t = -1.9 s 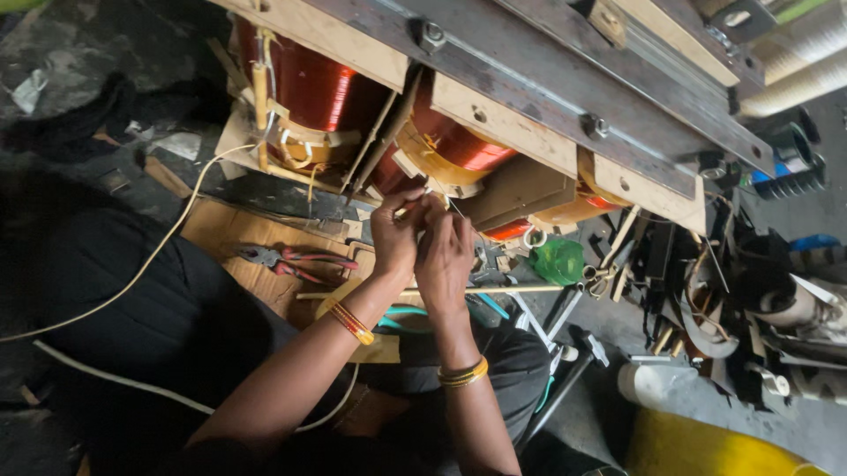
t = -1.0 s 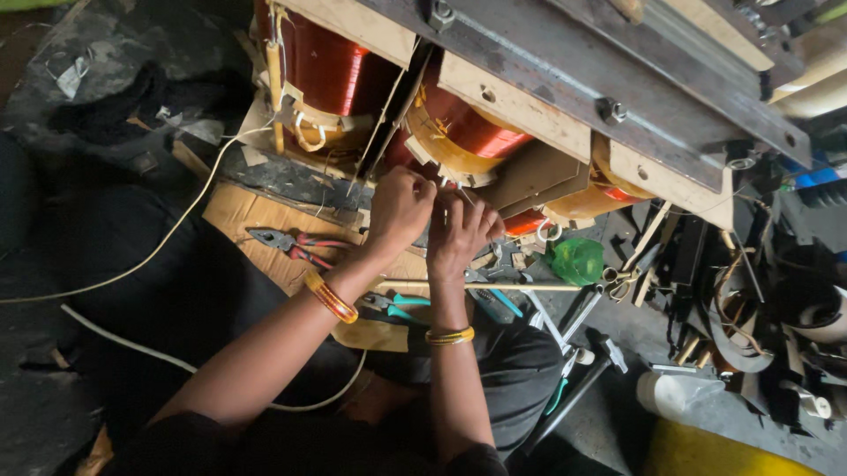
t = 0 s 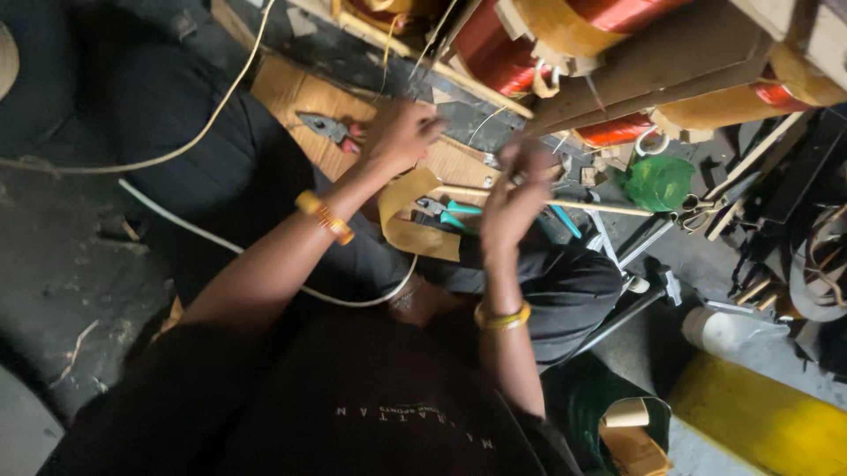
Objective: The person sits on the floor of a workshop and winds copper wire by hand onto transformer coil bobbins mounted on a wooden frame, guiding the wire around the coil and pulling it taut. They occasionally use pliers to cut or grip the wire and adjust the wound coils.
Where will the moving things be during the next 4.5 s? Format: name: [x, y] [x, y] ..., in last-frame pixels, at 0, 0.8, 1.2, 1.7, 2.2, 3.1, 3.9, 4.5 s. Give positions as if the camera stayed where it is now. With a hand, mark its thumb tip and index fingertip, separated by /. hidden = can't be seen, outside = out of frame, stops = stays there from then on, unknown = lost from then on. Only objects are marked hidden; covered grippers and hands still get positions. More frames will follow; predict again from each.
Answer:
long tan insulating paper strip: [421, 239] [507, 233] [515, 248] [552, 256] [554, 276] [525, 316] [535, 329] [547, 333]
short tan insulating paper piece: [405, 190] hidden hidden [490, 221] [491, 229] [492, 244] stops
left hand: [441, 128]/[430, 135] [503, 207]/[491, 203] [523, 223]/[503, 216] [525, 184]/[515, 193] [563, 234]/[555, 220] [536, 305]/[534, 304] [540, 312]/[544, 312] [546, 309]/[552, 320]
right hand: [513, 158]/[514, 147] [567, 242]/[562, 263] [584, 272]/[581, 266] [605, 285]/[599, 285] [610, 308]/[601, 306] [582, 358]/[575, 352] [588, 365]/[584, 358] [602, 379]/[598, 364]

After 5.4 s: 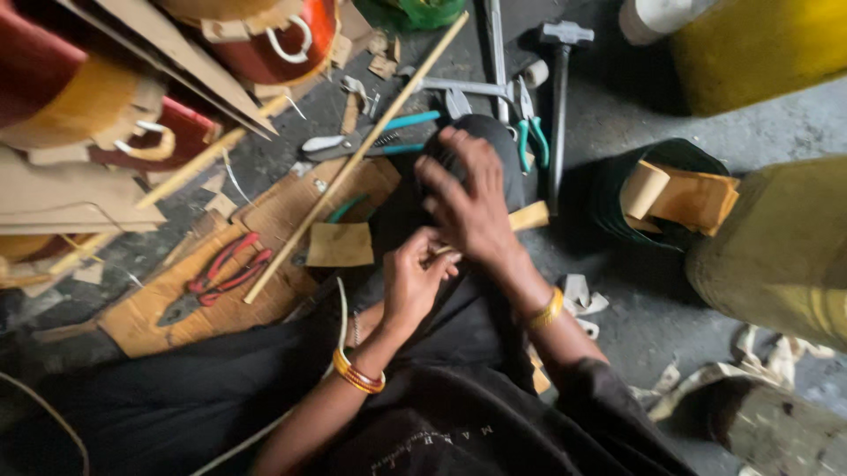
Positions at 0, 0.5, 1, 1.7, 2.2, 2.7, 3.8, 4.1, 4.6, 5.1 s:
long tan insulating paper strip: [513, 221] [287, 221] [309, 211] [284, 240] [282, 237] [366, 101] [313, 72] [321, 64] [298, 65] [315, 72]
left hand: [449, 252]/[450, 241] [276, 274]/[282, 262] [291, 238]/[309, 219] [274, 188]/[270, 169] [258, 196]/[255, 173] [312, 72]/[288, 43] [286, 51]/[274, 37] [288, 47]/[279, 43] [276, 59]/[265, 57] [301, 62]/[283, 55]
right hand: [433, 205]/[426, 167] [428, 10]/outside outside [328, 197]/[311, 176] [321, 182]/[290, 166] [377, 61]/[367, 69] [297, 57]/[282, 64] [315, 59]/[309, 71] [288, 55]/[289, 68] [309, 54]/[300, 60]

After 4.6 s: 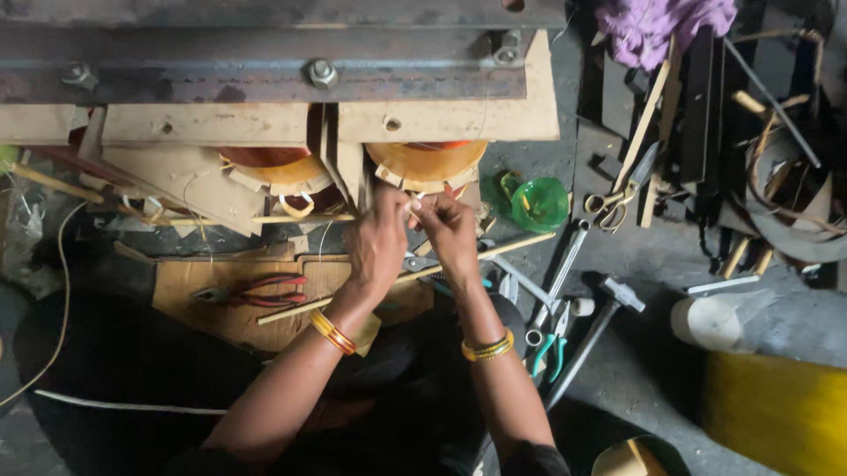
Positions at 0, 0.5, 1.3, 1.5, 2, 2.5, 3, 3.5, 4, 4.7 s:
long tan insulating paper strip: [417, 212] [425, 221] [427, 194] [408, 199] [431, 181] [433, 191] [432, 224] [445, 250] [433, 227] [435, 188]
left hand: [405, 202]/[400, 198] [420, 212]/[412, 201] [431, 222]/[424, 198] [437, 209]/[419, 201] [434, 206]/[421, 202] [433, 225]/[427, 203] [444, 233]/[430, 224] [445, 227]/[436, 228] [421, 221]/[418, 214] [428, 208]/[421, 212]
right hand: [415, 202]/[410, 207] [428, 209]/[421, 206] [435, 206]/[438, 206] [451, 201]/[438, 200] [449, 223]/[426, 206] [440, 211]/[434, 205] [440, 211]/[441, 208] [452, 218]/[430, 204] [443, 208]/[429, 201] [435, 214]/[428, 197]

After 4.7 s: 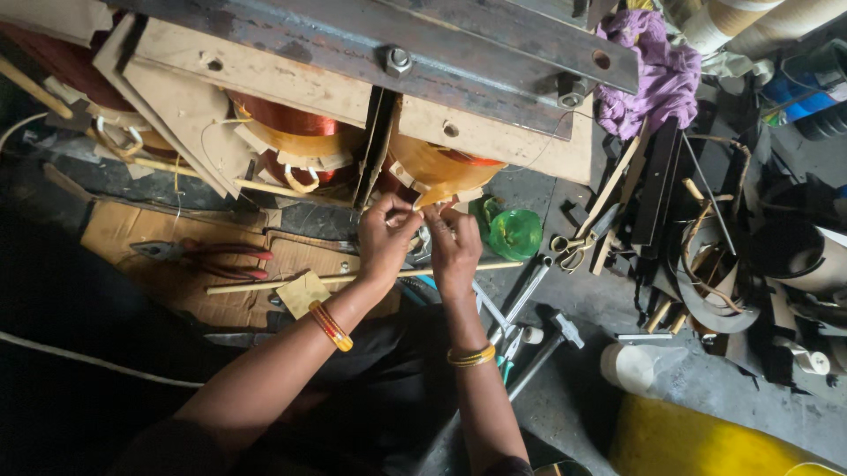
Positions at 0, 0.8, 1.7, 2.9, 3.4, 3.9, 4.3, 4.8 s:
long tan insulating paper strip: [434, 197] [418, 218] [421, 232] [413, 224] [404, 219] [420, 225] [429, 209] [430, 202]
left hand: [420, 214]/[412, 216] [411, 227]/[409, 213] [403, 217]/[406, 214] [403, 212]/[413, 198] [404, 222]/[395, 224] [416, 214]/[411, 225] [419, 213]/[422, 207] [420, 208]/[415, 205]
right hand: [428, 222]/[429, 204] [422, 225]/[423, 210] [432, 227]/[427, 216] [413, 220]/[409, 211] [426, 226]/[423, 210] [424, 232]/[426, 206] [425, 221]/[425, 216] [426, 224]/[433, 213]

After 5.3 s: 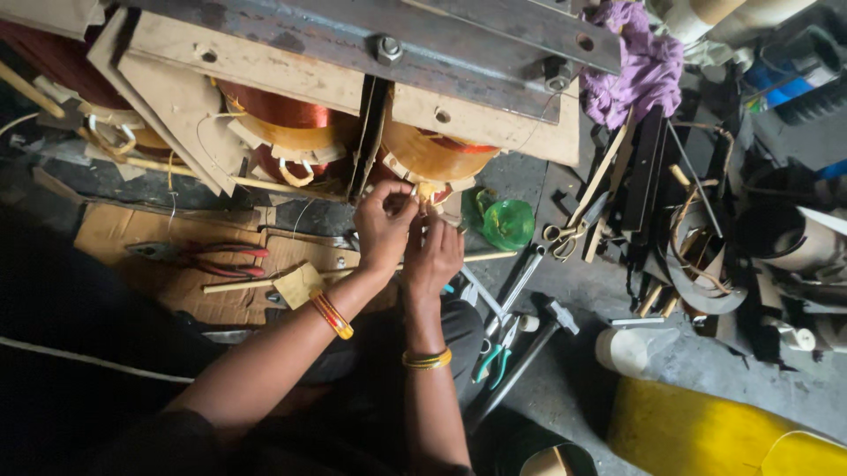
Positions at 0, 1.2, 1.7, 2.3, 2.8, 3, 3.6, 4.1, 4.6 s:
long tan insulating paper strip: [425, 194] [414, 206] [415, 210] [410, 210] [409, 208] [409, 208] [409, 199] [413, 194] [416, 200]
left hand: [415, 199]/[410, 194] [402, 196]/[403, 193] [406, 200]/[409, 204] [386, 198]/[401, 211] [386, 198]/[404, 203] [390, 199]/[407, 199] [413, 206]/[425, 199] [415, 210]/[420, 202] [414, 205]/[416, 197]
right hand: [419, 218]/[428, 202] [505, 225]/[536, 212] [498, 228]/[506, 220] [499, 230]/[507, 211] [402, 219]/[421, 205] [411, 213]/[422, 208] [410, 208]/[412, 193] [415, 199]/[423, 194] [437, 217]/[445, 197]

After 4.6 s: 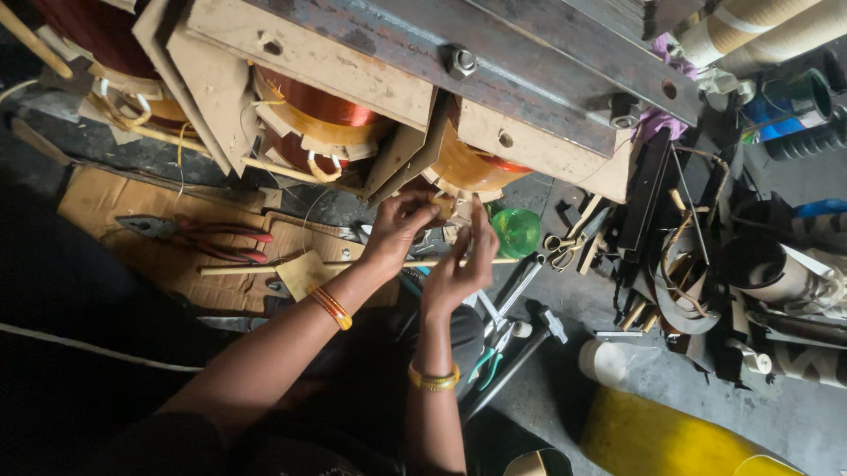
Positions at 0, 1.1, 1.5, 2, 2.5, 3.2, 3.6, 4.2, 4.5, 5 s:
left hand: [436, 209]/[438, 201] [434, 211]/[438, 199] [427, 206]/[426, 203] [433, 209]/[436, 198] [438, 192]/[434, 195] [329, 162]/[333, 182] [321, 178]/[320, 186] [146, 127]/[155, 106] [154, 114]/[155, 104] [158, 113]/[156, 122]
right hand: [464, 227]/[475, 208] [447, 220]/[460, 197] [446, 237]/[464, 224] [441, 214]/[449, 204] [444, 262]/[457, 240] [423, 256]/[439, 232] [417, 251]/[428, 229] [410, 251]/[414, 225] [409, 251]/[414, 224] [338, 270]/[342, 236]

